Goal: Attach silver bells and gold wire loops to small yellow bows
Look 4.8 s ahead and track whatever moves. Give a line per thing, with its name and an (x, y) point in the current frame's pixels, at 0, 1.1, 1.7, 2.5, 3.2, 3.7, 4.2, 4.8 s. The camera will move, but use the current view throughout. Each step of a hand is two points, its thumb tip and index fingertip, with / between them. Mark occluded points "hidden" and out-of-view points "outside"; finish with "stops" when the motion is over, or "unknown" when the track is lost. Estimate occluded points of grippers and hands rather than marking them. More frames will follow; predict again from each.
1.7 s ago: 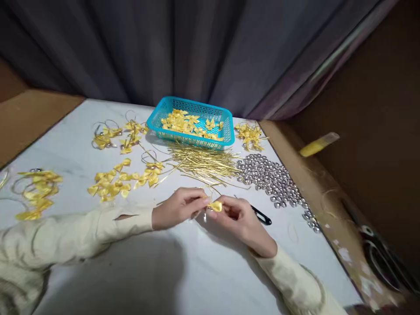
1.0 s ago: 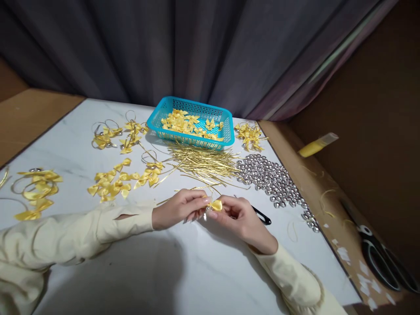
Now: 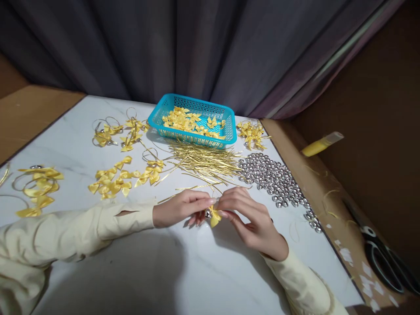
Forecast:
yellow bow with silver bell: (213, 214) (201, 215) (205, 218) (209, 222) (210, 222) (210, 218) (213, 209) (213, 209)
left hand: (215, 200)/(207, 216) (211, 205)/(196, 216) (214, 205)/(199, 218) (214, 207)/(202, 218) (213, 207)/(202, 219) (213, 204)/(201, 216) (215, 197)/(207, 211) (216, 193)/(207, 210)
right hand: (224, 212)/(216, 213) (214, 225)/(208, 225) (214, 224)/(203, 225) (221, 226)/(208, 230) (222, 229)/(208, 233) (220, 223)/(210, 226) (216, 218)/(222, 229) (214, 215)/(218, 223)

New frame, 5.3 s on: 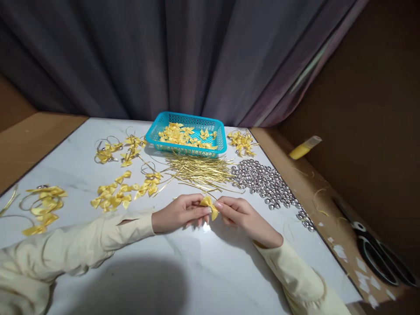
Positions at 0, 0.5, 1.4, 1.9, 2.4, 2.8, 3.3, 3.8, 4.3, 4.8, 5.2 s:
yellow bow with silver bell: (209, 207) (212, 193) (202, 190) (203, 191) (203, 190) (201, 203) stops
gold wire loop: hidden hidden hidden hidden hidden hidden (202, 182) (198, 195) (203, 194) stops
needle with yellow thread: (216, 202) (216, 193) (304, 206) (354, 199) (318, 237) hidden hidden hidden hidden hidden hidden
left hand: (211, 210)/(208, 216) (210, 215)/(214, 189) (201, 181)/(202, 184) (202, 183)/(202, 184) (202, 186)/(198, 186) (200, 199)/(202, 200) (188, 177)/(192, 175) (201, 187)/(209, 187) (199, 189)/(202, 186) (201, 200)/(200, 199) (195, 193)/(196, 194)
right hand: (214, 202)/(223, 219) (215, 194)/(215, 208) (337, 229)/(338, 224) outside (303, 239)/(291, 239) (228, 205)/(224, 207) (210, 185)/(215, 187) (202, 212)/(203, 205) (207, 202)/(208, 207) (208, 200)/(211, 206) (214, 198)/(214, 202)

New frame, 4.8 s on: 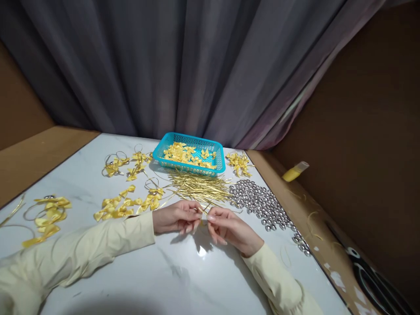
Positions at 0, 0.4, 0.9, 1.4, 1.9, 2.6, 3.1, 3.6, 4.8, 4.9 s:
gold wire loop: (204, 210) (203, 209) (205, 222) (206, 244) (208, 252) (206, 249) (208, 246) (209, 244) (205, 228) (206, 227)
left hand: (202, 217)/(201, 216) (197, 209)/(197, 211) (201, 221)/(199, 224) (205, 236)/(202, 237) (207, 248)/(204, 253) (206, 246)/(205, 253) (206, 244)/(205, 253) (209, 244)/(205, 250) (202, 226)/(201, 232) (202, 225)/(201, 231)
right hand: (209, 217)/(211, 224) (214, 216)/(214, 219) (210, 226)/(211, 232) (212, 245)/(214, 252) (212, 258)/(215, 263) (210, 256)/(206, 256) (210, 252)/(208, 253) (209, 248)/(210, 252) (214, 227)/(205, 226) (216, 225)/(205, 225)

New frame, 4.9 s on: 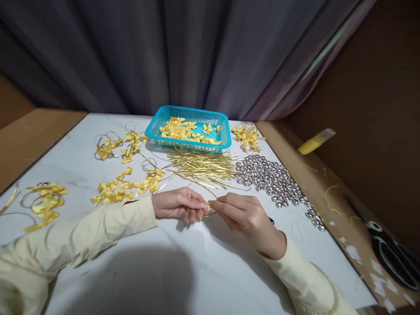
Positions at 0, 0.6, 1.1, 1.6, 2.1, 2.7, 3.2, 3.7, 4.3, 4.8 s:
gold wire loop: (209, 209) (210, 194) (206, 214) (206, 215) (207, 215) (207, 214) (206, 214) (206, 214) (211, 216) (214, 212)
needle with yellow thread: hidden (218, 199) (212, 203) (211, 204) (211, 205) (210, 205) (210, 205) (213, 202) (211, 206) hidden
left hand: (205, 207)/(204, 213) (205, 187)/(207, 192) (206, 207)/(207, 211) (206, 209)/(205, 213) (207, 208)/(205, 213) (206, 209)/(206, 213) (205, 209)/(201, 215) (207, 198)/(207, 201) (207, 198)/(196, 200) (206, 192)/(199, 198)
right hand: (221, 207)/(209, 206) (223, 198)/(214, 201) (216, 203)/(208, 207) (216, 204)/(207, 207) (216, 206)/(205, 209) (216, 207)/(205, 210) (213, 208)/(205, 211) (218, 205)/(209, 207) (215, 208)/(209, 209) (214, 207)/(213, 206)

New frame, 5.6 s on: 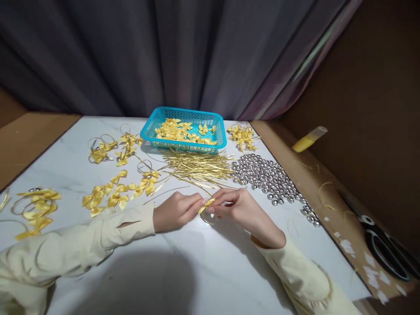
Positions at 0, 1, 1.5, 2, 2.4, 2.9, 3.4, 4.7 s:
left hand: (202, 203)/(197, 214) (203, 208)/(198, 216) (204, 206)/(198, 215) (205, 215)/(202, 215) (205, 212)/(202, 214) (205, 215)/(200, 214) (210, 206)/(193, 221) (206, 207)/(195, 216)
right hand: (207, 209)/(206, 211) (211, 208)/(211, 214) (213, 208)/(212, 215) (212, 208)/(211, 215) (214, 209)/(212, 215) stops

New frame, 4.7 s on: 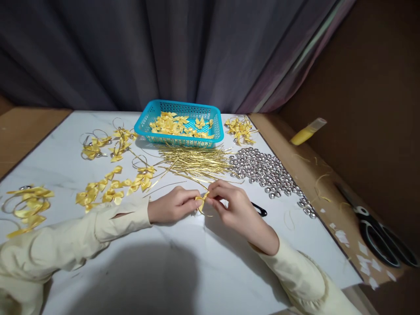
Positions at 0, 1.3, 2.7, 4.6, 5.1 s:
yellow bow with silver bell: (201, 201) (202, 202) (202, 191) stops
gold wire loop: (206, 213) (202, 212) (201, 205) (204, 200) (205, 201)
left hand: (202, 201)/(191, 211) (201, 199)/(195, 208) (198, 195)/(196, 202) (197, 193)/(195, 201) (198, 195)/(195, 205)
right hand: (212, 200)/(209, 207) (212, 199)/(208, 206) (203, 201)/(208, 199) unknown

